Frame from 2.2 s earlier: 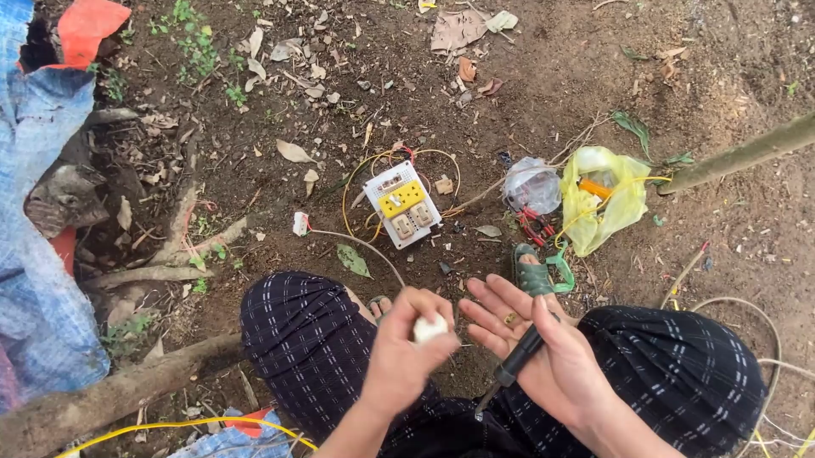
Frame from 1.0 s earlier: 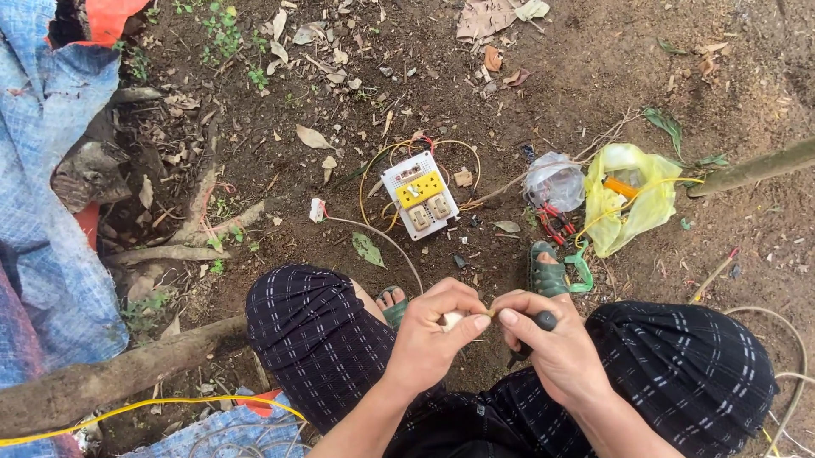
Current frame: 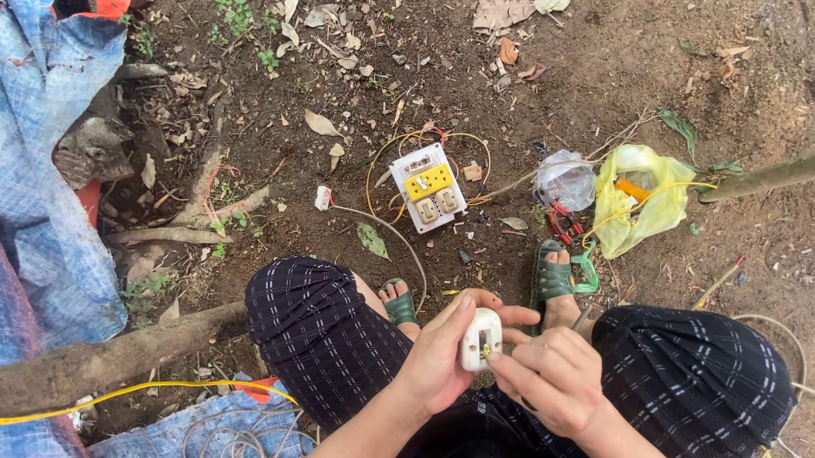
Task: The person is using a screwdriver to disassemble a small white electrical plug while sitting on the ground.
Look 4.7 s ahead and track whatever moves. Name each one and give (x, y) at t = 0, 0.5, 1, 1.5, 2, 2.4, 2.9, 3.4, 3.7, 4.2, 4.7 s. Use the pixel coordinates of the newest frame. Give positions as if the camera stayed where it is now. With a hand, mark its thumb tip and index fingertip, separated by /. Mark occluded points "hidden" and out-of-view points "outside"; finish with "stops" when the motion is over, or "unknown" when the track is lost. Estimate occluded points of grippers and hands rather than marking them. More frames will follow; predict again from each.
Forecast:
white plug housing: (480, 340) (482, 350) (478, 346) (475, 342) (471, 358) (469, 356) (436, 324) (425, 305) (423, 309) (438, 333) (444, 334)
black-handled screwdriver: (581, 319) (594, 330) (576, 325) (546, 356) (554, 350) (550, 339) (509, 273) (471, 187) (476, 188) (506, 308) (510, 326)
pale green plug insert with metal contacts: (422, 182) (422, 182) (422, 182) (422, 182) (422, 182) (422, 182) (422, 182) (457, 179) (458, 181) (471, 315) (480, 326)
small brass contact piece: (486, 349) (499, 360) (483, 350) (482, 345) (502, 338) (500, 331) (451, 284) (446, 284) (443, 284) (459, 304) (471, 315)
left hand: (469, 296)/(496, 308) (474, 306)/(503, 310) (473, 307)/(499, 304) (474, 303)/(496, 306) (490, 343)/(498, 345) (489, 335)/(495, 339) (449, 302)/(455, 296) (430, 285)/(435, 281) (434, 290)/(440, 283) (452, 309)/(457, 299) (466, 323)/(469, 315)
right hand: (494, 365)/(492, 356) (503, 369)/(504, 364) (491, 368)/(488, 360) (491, 355)/(489, 348) (513, 345)/(512, 343) (510, 336)/(506, 337) (481, 267)/(479, 256) (455, 192)/(470, 175) (464, 187)/(471, 173) (486, 318)/(477, 300) (494, 329)/(484, 297)

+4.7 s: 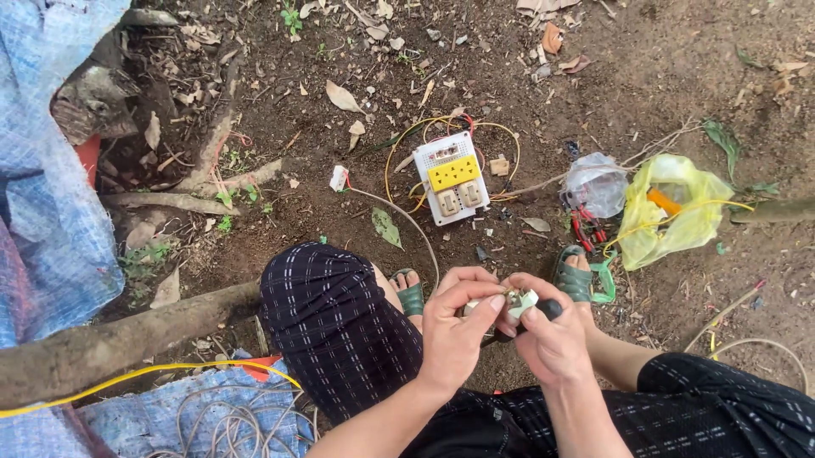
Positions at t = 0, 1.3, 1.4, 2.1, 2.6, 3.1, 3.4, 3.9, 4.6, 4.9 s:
white plug housing: (476, 313) (474, 321) (476, 321) (478, 314) (473, 313) (478, 314) (479, 316) (473, 330) (463, 323) (466, 325)
black-handled screwdriver: (542, 312) (546, 317) (547, 317) (541, 351) (534, 359) (539, 355) (544, 343) (546, 331) (543, 333) (535, 333)
pale green plug insert with metal contacts: (521, 303) (532, 309) (533, 309) (493, 328) (478, 327) (492, 323) (510, 313) (516, 301) (510, 302) (507, 303)
small brass contact piece: (506, 295) (499, 290) (492, 284) (476, 283) (484, 294) (478, 288) (475, 283) (486, 297) (493, 302) (495, 305)
left hand: (499, 303)/(504, 295) (490, 304)/(493, 297) (484, 298)/(488, 283) (469, 293)/(466, 282) (480, 305)/(480, 295) (476, 299)/(473, 286) (471, 292)/(467, 281) (480, 308)/(482, 301) (486, 314)/(487, 306) (493, 316)/(491, 308)
right hand: (526, 313)/(517, 282) (540, 322)/(537, 295) (542, 321)/(538, 294) (497, 345)/(502, 316) (494, 339)/(494, 326) (500, 342)/(510, 319) (520, 331)/(522, 304) (527, 315)/(531, 290) (519, 322)/(523, 290) (512, 321)/(518, 293)

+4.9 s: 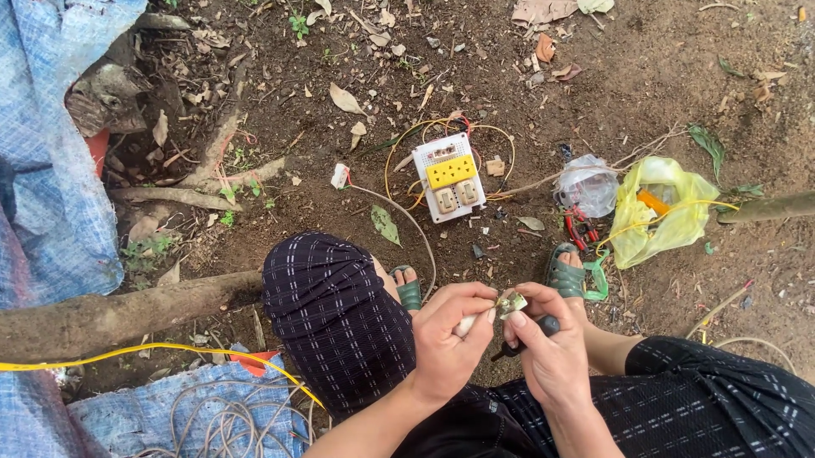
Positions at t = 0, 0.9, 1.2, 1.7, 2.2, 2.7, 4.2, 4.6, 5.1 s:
white plug housing: (467, 324) hidden hidden hidden (465, 331) (472, 327) (464, 327) (465, 336) (468, 343)
black-handled screwdriver: (536, 332) (534, 332) (534, 332) (537, 334) (537, 337) (542, 340) (546, 344) (548, 348) (549, 355)
pale green plug insert with metal contacts: (511, 304) (511, 309) (514, 311) (507, 324) (508, 329) (509, 335) (512, 335) (515, 342) (515, 350)
left hand: (494, 316)/(493, 308) (490, 321)/(494, 308) (489, 320)/(493, 311) (491, 315)/(494, 311) (492, 320)/(496, 316) (484, 311)/(497, 311) (496, 323)/(502, 315) (497, 337)/(504, 326) (499, 346)/(505, 336)
right hand: (512, 319)/(519, 290) (514, 322)/(525, 296) (513, 326)/(518, 295) (503, 340)/(510, 307) (503, 346)/(506, 310) (503, 348)/(507, 321) (508, 351)/(518, 326) (512, 358)/(520, 328) (510, 366)/(516, 339)

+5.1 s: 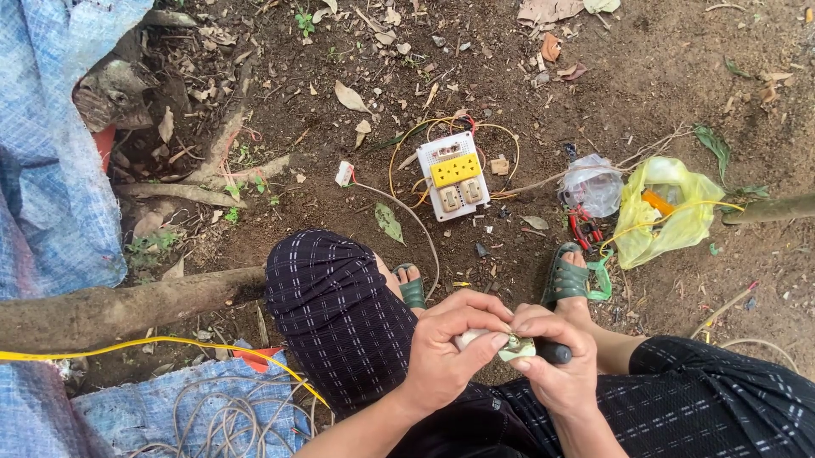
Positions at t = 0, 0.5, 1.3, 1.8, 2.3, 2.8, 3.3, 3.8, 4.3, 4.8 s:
white plug housing: (470, 340) (470, 341) (480, 365) (470, 348) (483, 349) (474, 345) (480, 343) (490, 357) (475, 339) (468, 349)
black-handled screwdriver: (551, 352) (553, 355) (560, 357) (563, 358) (558, 363) (558, 364) (557, 368) (569, 370) (563, 375) (560, 378)
left hand: (501, 342)/(507, 333) (500, 346)/(505, 338) (511, 367)/(518, 345) (504, 349)/(515, 335) (498, 332)/(512, 323) (506, 345)/(512, 333) (495, 325)/(493, 324) (508, 340)/(507, 335) (507, 337)/(510, 332) (501, 351)/(510, 340)
right hand: (512, 364)/(519, 337) (513, 367)/(527, 341) (521, 368)/(527, 338) (516, 366)/(524, 341) (506, 362)/(515, 340) (504, 358)/(520, 342) (506, 364)/(531, 349) (515, 367)/(538, 354) (510, 366)/(527, 358) (506, 364)/(527, 356)

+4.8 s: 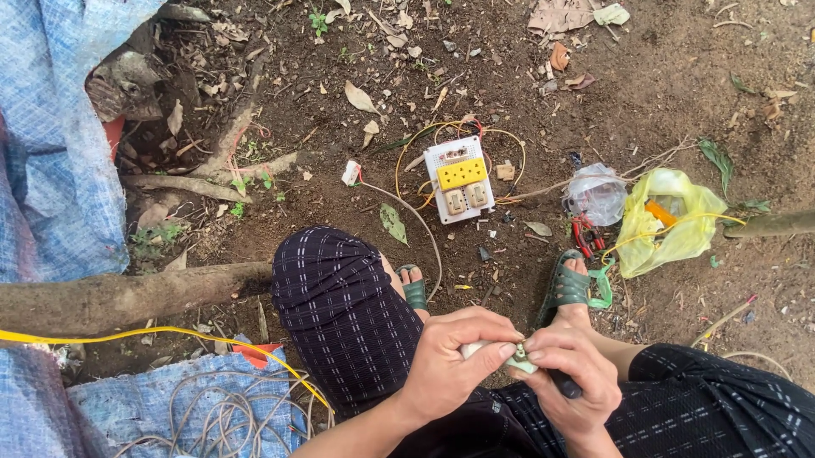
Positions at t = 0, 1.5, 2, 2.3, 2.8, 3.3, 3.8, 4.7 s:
white plug housing: (474, 350) (478, 342) (489, 348) (489, 326) (487, 315) (476, 299) (467, 294) (483, 308)
black-handled screwdriver: (564, 383) (568, 355) (562, 375) (543, 368) (527, 358) (574, 340) (559, 334) (565, 324)
pale green plug insert with metal contacts: (520, 359) (534, 342) hidden hidden hidden hidden hidden (536, 312)
small brass contact piece: hidden (515, 327) (522, 342) (498, 345) hidden hidden hidden hidden
left hand: (507, 353)/(516, 343) (504, 337)/(507, 333) (494, 317)/(514, 310) (482, 302)/(490, 287) (487, 299)/(495, 287) (472, 287)/(481, 277) (458, 283)/(469, 272) (457, 277)/(486, 280)
right hand: (510, 366)/(532, 359) (526, 341)/(526, 326) (523, 353)/(527, 346) (507, 355)/(506, 345) (502, 341)/(497, 327) (486, 317)/(483, 310) (475, 313)/(477, 309) (525, 323)/(533, 306)

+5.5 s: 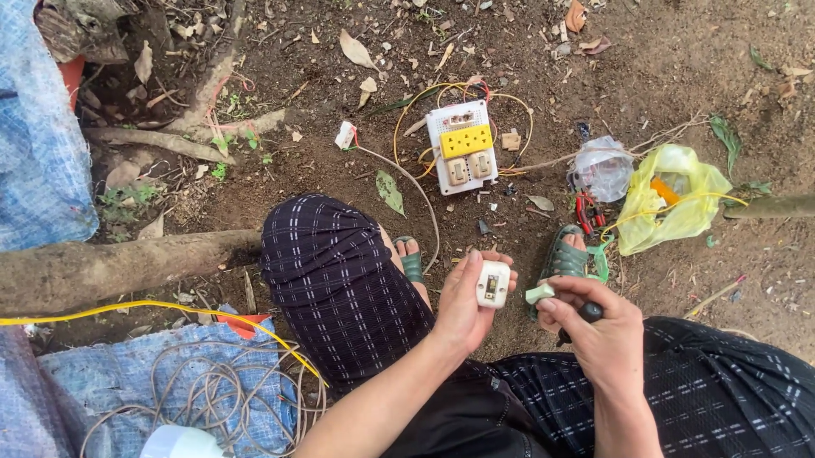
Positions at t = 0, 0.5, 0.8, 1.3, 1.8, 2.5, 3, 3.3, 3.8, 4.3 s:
white plug housing: (493, 284) (487, 280) (480, 278) (467, 273) (491, 304) (476, 302) (467, 301) (472, 304) (486, 305) (486, 296)
black-handled screwdriver: (582, 317) (573, 321) (490, 367) (515, 328) (517, 334) (515, 325) (550, 330) (543, 334) hidden hidden
pale green plug insert with metal contacts: (539, 293) (537, 304) (523, 297) (501, 286) (505, 284) (502, 285) (539, 318) (536, 323) (530, 333) hidden
small brass contact piece: hidden hidden hidden hidden hidden hidden (504, 291) (507, 297) (499, 313) (484, 307)
left hand: (474, 252)/(496, 256) (469, 251)/(488, 251) (558, 318)/(557, 298) (489, 260)/(495, 256) (512, 313)/(520, 299) (527, 301)/(530, 292) (497, 296)/(497, 298) (500, 302)/(502, 303) (476, 269)/(506, 267) (475, 265)/(505, 264)
right hand: (548, 306)/(551, 286) (546, 303)/(540, 288) (532, 271)/(510, 280) (542, 272)/(501, 267) (546, 276)/(504, 266) (539, 278)/(501, 271) (508, 309)/(515, 292) (512, 307)/(518, 292) (503, 325)/(507, 307) (494, 317)/(494, 298)

